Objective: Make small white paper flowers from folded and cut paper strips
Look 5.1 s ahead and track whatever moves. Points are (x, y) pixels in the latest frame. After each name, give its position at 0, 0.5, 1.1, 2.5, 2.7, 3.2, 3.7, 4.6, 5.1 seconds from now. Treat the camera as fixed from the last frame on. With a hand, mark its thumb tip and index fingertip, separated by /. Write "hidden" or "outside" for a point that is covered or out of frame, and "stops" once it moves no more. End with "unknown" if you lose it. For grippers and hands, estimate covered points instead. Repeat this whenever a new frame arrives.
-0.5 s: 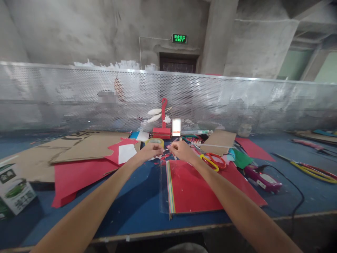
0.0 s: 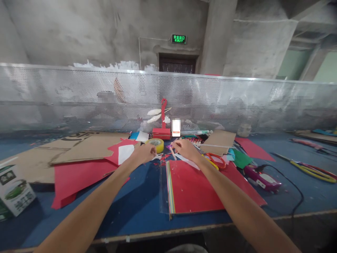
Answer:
narrow white paper strip: (184, 160) (187, 161) (190, 160) (168, 151) (168, 151) (168, 150) (168, 150) (169, 150) (165, 150)
left hand: (154, 155)/(155, 155) (153, 158)/(152, 157) (155, 152)/(152, 152) (168, 149)/(167, 148) (167, 148)/(166, 148) (167, 151)/(166, 146) (167, 152)/(166, 145) (168, 153)/(166, 145) (167, 152)/(163, 146)
right hand: (172, 143)/(175, 152) (178, 154)/(179, 154) (184, 156)/(184, 159) (168, 150)/(168, 153) (168, 149)/(169, 152) (167, 150)/(169, 151) (168, 148)/(169, 149) (168, 149)/(168, 150) (166, 150)/(168, 152)

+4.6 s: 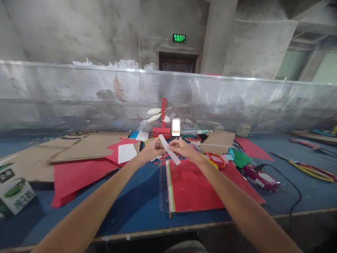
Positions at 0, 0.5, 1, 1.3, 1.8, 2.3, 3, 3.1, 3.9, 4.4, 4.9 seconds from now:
narrow white paper strip: (169, 150) (165, 150) (167, 151) (167, 151) (167, 150) (166, 146) (168, 157) (168, 158) (168, 156) (169, 152) (171, 146)
left hand: (168, 152)/(166, 144) (167, 151)/(163, 145) (168, 153)/(164, 146) (168, 152)/(163, 146) (167, 153)/(164, 145) (168, 149)/(166, 144) (166, 157)/(166, 158) (165, 157)/(164, 159) (166, 160)/(164, 161) (168, 158)/(165, 160) (169, 155)/(168, 155)
right hand: (168, 148)/(168, 149) (165, 150)/(168, 151) (167, 149)/(167, 152) (166, 150)/(168, 152) (168, 146)/(167, 149) (167, 150)/(167, 144) (167, 157)/(168, 153) (167, 157)/(168, 153) (171, 157)/(167, 157) (168, 152)/(169, 152) (169, 147)/(171, 148)

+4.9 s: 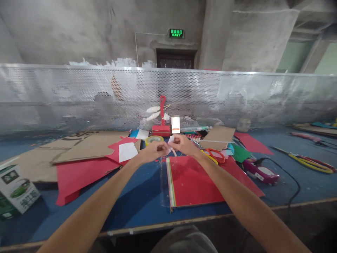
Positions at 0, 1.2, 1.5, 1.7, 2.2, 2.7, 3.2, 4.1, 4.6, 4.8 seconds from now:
narrow white paper strip: (171, 143) (171, 140) (171, 140) (170, 142) (169, 143) (164, 146) (162, 145) (165, 146) stops
left hand: (169, 152)/(168, 153) (168, 150)/(168, 143) (168, 152)/(168, 144) (170, 153)/(171, 145) (170, 151)/(172, 151) (166, 143)/(167, 142) (165, 139)/(164, 139) (166, 142)/(164, 139) (165, 143)/(166, 140) (164, 142)/(166, 142)
right hand: (169, 144)/(171, 145) (170, 138)/(172, 139) (170, 138)/(171, 139) (169, 139)/(172, 142) (168, 145)/(169, 144) (169, 147)/(167, 128) (164, 148)/(164, 142) (165, 150)/(166, 140) (166, 148)/(166, 146) (167, 147)/(166, 146)

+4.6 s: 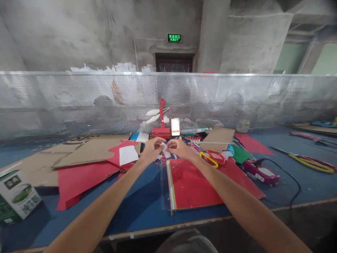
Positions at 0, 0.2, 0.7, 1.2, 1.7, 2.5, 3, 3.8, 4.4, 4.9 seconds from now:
left hand: (165, 145)/(166, 142) (164, 144)/(166, 144) (162, 147)/(164, 145) (164, 149)/(167, 148) (166, 152)/(164, 154) stops
right hand: (166, 151)/(166, 149) (167, 150)/(166, 149) (167, 150)/(166, 150) (168, 152)/(167, 150) (165, 159)/(165, 150) (167, 150)/(166, 150) (166, 149)/(163, 150) (166, 149)/(166, 149) (167, 146)/(167, 147) (168, 145)/(174, 152)

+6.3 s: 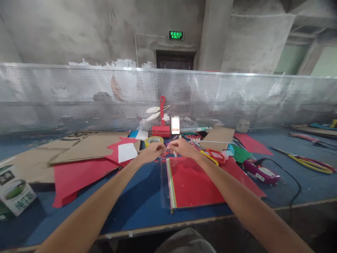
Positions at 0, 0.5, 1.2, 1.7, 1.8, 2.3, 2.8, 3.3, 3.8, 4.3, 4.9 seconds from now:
narrow white paper strip: (167, 148) (167, 148) (167, 148) (167, 147) (167, 147) (167, 144) (168, 145) (172, 143) (172, 145) (172, 146) (173, 148)
left hand: (167, 149)/(164, 152) (165, 151)/(165, 152) (167, 148)/(164, 151) (165, 148)/(164, 150) (165, 148)/(165, 150) (162, 143)/(160, 146) (164, 145)/(161, 149) (155, 149)/(155, 150) (152, 151)/(152, 152) (156, 150)/(153, 151) (126, 151)/(126, 146)
right hand: (167, 148)/(169, 152) (169, 144)/(174, 151) (168, 150)/(167, 150) (168, 144)/(169, 148) (168, 143)/(170, 149) (167, 144)/(168, 145) (167, 146)/(169, 149) (169, 144)/(169, 148) (168, 146)/(169, 150) stops

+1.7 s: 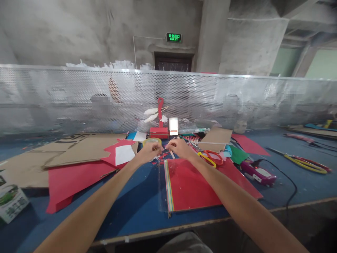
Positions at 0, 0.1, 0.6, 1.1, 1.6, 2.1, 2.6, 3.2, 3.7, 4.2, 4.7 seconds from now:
white paper sheet: (124, 154) (124, 154) (124, 154) (124, 154) (124, 154) (124, 154) (124, 154) (126, 155) (126, 156) (149, 141) (165, 140)
left hand: (163, 150)/(162, 152) (163, 150)/(163, 152) (160, 145)/(158, 148) (161, 147)/(159, 151) (153, 151)/(153, 152) (150, 153)/(150, 154) (154, 152)/(151, 153) (123, 153)/(123, 148) (121, 152)/(125, 148) (146, 135)/(145, 131) (161, 141)/(156, 137)
right hand: (166, 146)/(167, 150) (166, 145)/(168, 151) (165, 146)/(166, 147) (165, 148)/(167, 151) (167, 146)/(167, 150) (166, 148)/(167, 152) (167, 150)/(167, 153) (167, 151)/(168, 154) (168, 152)/(169, 155) (163, 147)/(161, 142) (165, 145)/(164, 134)

